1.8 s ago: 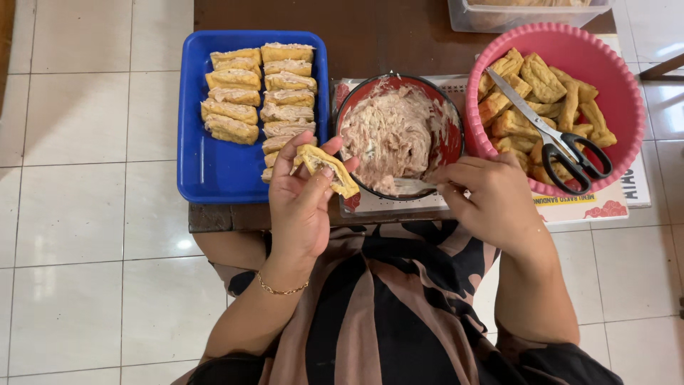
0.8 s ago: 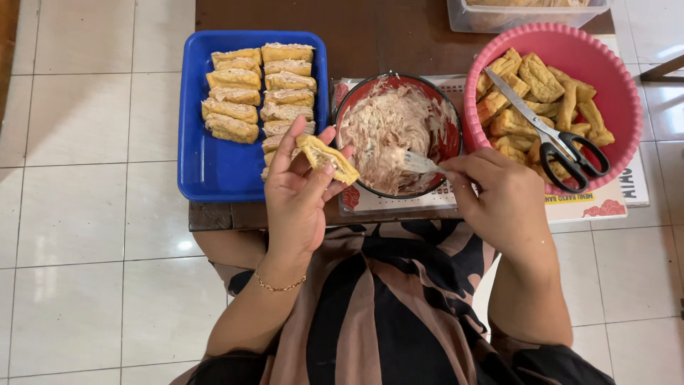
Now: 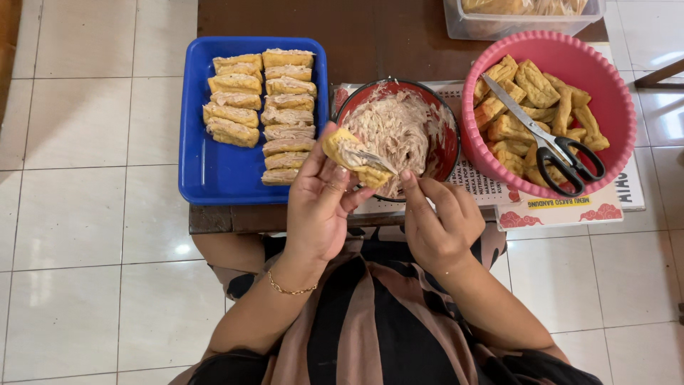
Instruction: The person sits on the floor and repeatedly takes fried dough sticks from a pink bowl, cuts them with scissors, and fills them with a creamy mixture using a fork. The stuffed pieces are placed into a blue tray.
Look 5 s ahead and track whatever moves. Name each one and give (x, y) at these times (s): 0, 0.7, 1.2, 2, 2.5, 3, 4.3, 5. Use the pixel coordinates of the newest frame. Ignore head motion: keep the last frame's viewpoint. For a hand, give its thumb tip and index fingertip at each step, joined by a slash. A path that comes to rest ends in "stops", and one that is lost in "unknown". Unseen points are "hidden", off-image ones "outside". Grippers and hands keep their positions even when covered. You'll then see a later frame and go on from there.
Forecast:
fried dough stick: (356, 157) (349, 167) (344, 156) (365, 203) (357, 174) (326, 164) (244, 150) (232, 153)
fried dough stick: (563, 111) (563, 111) (563, 111) (563, 111) (563, 111) (563, 111) (563, 111) (599, 89)
metal fork: (393, 171) (404, 183) (436, 178) (426, 175) (395, 181) (415, 180) (432, 151) (452, 154)
left hand: (343, 168)/(322, 131) (348, 178)/(329, 150) (334, 157)/(328, 123) (367, 196)/(376, 173) (355, 186)/(343, 147) (326, 174)/(311, 148) (246, 151)/(219, 106) (329, 176)/(328, 159)
right hand: (419, 181)/(401, 176) (428, 187)/(414, 181) (475, 180)/(448, 179) (464, 159)/(439, 169) (428, 188)/(408, 181) (442, 184)/(426, 182) (450, 151)/(447, 158) (593, 117)/(592, 96)

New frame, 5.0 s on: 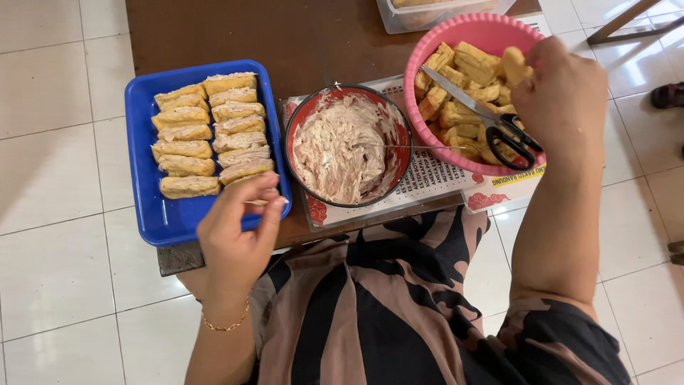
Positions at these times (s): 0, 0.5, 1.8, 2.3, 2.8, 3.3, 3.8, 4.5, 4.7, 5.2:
fried dough stick: (516, 67) (344, 184) (171, 194) (168, 203) (183, 202) (190, 209) (202, 220) (196, 222) (190, 228) (262, 218)
black-handled scissors: (489, 117) (489, 117) (365, 245) (361, 245) (359, 243) (361, 239) (358, 235) (511, 113) (486, 119) (482, 124)
left hand: (278, 196)/(273, 180) (358, 190)/(361, 167) (255, 187)/(213, 138) (267, 194)/(233, 144) (288, 198)/(257, 145) (299, 201)/(269, 152) (308, 204)/(285, 159) (290, 192)/(279, 148) (300, 192)/(288, 153) (339, 206)/(331, 165)
right hand: (530, 89)/(526, 69) (467, 157)/(468, 154) (397, 290)/(395, 274) (387, 287)/(387, 275) (373, 288)/(384, 275) (369, 283)/(382, 272) (367, 280)/(376, 273) (526, 153)/(547, 130) (514, 147)/(519, 122) (343, 192)/(346, 182)

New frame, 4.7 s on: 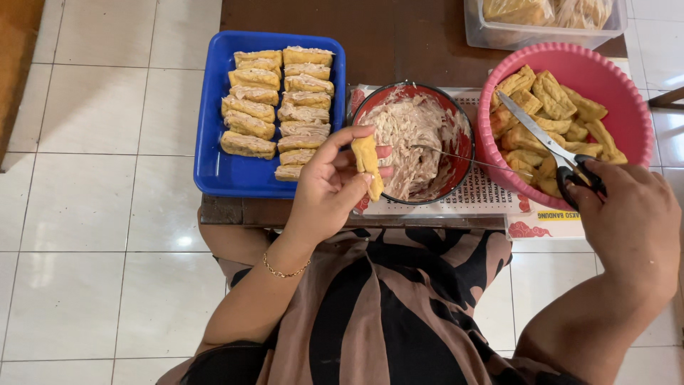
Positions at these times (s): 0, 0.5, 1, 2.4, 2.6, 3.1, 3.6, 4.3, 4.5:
fried dough stick: (368, 166) (405, 181) (404, 185) (364, 168) (334, 172) (357, 207) stops
metal fork: (466, 158) (466, 158) (466, 158) (421, 159) (450, 159) (455, 154) (440, 190) (423, 163) (421, 161)
left hand: (374, 175)/(373, 135) (404, 199)/(412, 156) (401, 199)/(415, 163) (368, 181)/(361, 125) (341, 178)/(329, 137) (362, 211)/(359, 179) stops
right hand: (581, 186)/(592, 162) (409, 186)/(416, 178) (411, 179)/(415, 170) (416, 174)/(423, 155) (461, 167)/(466, 161) (491, 170)/(468, 163) (448, 199)/(439, 198) (445, 170)/(439, 175) (445, 167)/(435, 168)

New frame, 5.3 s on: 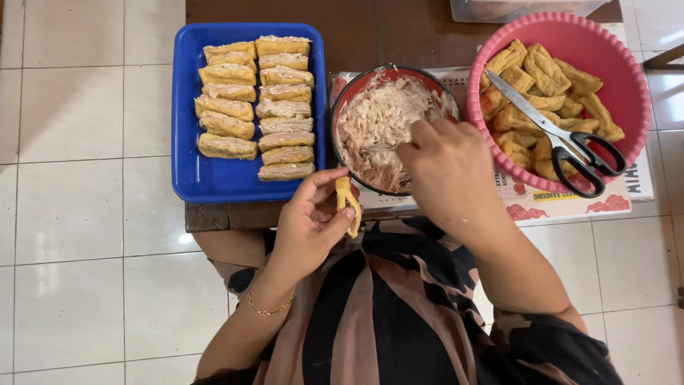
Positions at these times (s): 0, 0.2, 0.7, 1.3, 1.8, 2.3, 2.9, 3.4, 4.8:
fried dough stick: (347, 205) (345, 205) (346, 206) (349, 208) (349, 206) (350, 207) (361, 149) (376, 137) (363, 162)
metal fork: (391, 148) (407, 142) (398, 157) (394, 153) (413, 150) (428, 167) (454, 167) (426, 162) (421, 190)
left hand: (349, 212)/(342, 174) (349, 212)/(341, 173) (347, 210)/(341, 173) (350, 212)/(344, 176) (353, 214)/(344, 177) (355, 214)/(346, 176) (367, 166)/(348, 118) (378, 163)/(346, 98) (366, 170)/(351, 143)
right hand: (416, 149)/(420, 164) (429, 153)/(423, 159) (418, 159)/(415, 167) (416, 158)/(416, 168) (436, 168)/(433, 165) (445, 170)/(436, 161) (466, 169)/(457, 159) (448, 184)/(434, 168) (461, 204)/(439, 200)

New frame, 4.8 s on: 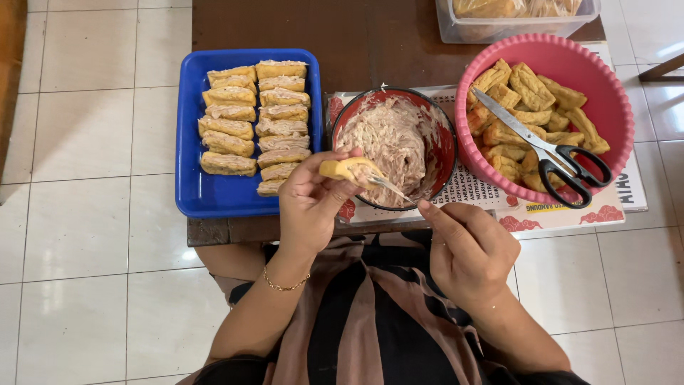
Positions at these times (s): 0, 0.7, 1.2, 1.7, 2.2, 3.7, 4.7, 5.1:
fried dough stick: (352, 172) (358, 173) (353, 158) (343, 159) (349, 164) (349, 168) (345, 161) (378, 219)
metal fork: (406, 198) (424, 187) (412, 188) (396, 193) (414, 201) (412, 199) (460, 184) (436, 209)
left hand: (354, 180)/(340, 154) (342, 180)/(342, 152) (345, 172)/(331, 133) (343, 168)/(318, 126) (350, 171)/(328, 133) (350, 180)/(342, 160) (339, 170)/(340, 141) (379, 210)/(397, 183)
right hand: (444, 211)/(423, 207) (469, 198)/(442, 195) (443, 196)/(430, 203) (429, 204)/(417, 207) (434, 210)/(421, 199) (436, 211)/(420, 201) (495, 199)/(492, 207) (475, 194)/(451, 204)

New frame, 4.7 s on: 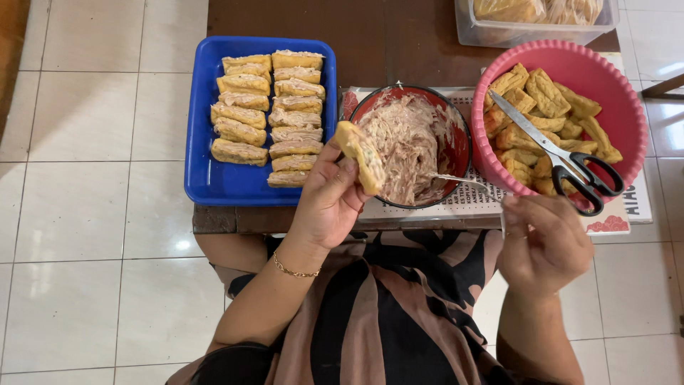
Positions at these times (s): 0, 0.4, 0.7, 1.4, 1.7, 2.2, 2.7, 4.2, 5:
fried dough stick: (360, 156) (392, 216) (373, 216) (371, 177) (351, 167) (350, 167) (230, 161) (243, 158) (264, 163)
metal fork: (476, 185) (454, 209) (484, 174) (398, 191) (418, 195) (419, 191) (465, 164) (431, 159) (458, 164)
left hand: (354, 165)/(355, 135) (393, 207)/(412, 181) (380, 208)/(401, 191) (368, 184)/(368, 158) (351, 174)/(350, 153) (356, 176)/(345, 159) (241, 168)/(216, 158) (253, 167)/(200, 105) (365, 201)/(362, 167)
right hand: (510, 202)/(507, 210) (493, 195)/(469, 203) (530, 167)/(505, 180) (410, 198)/(410, 197) (431, 199)/(432, 203) (433, 193)/(433, 195) (478, 178)/(486, 186) (464, 168)/(445, 163) (560, 127)/(550, 114)

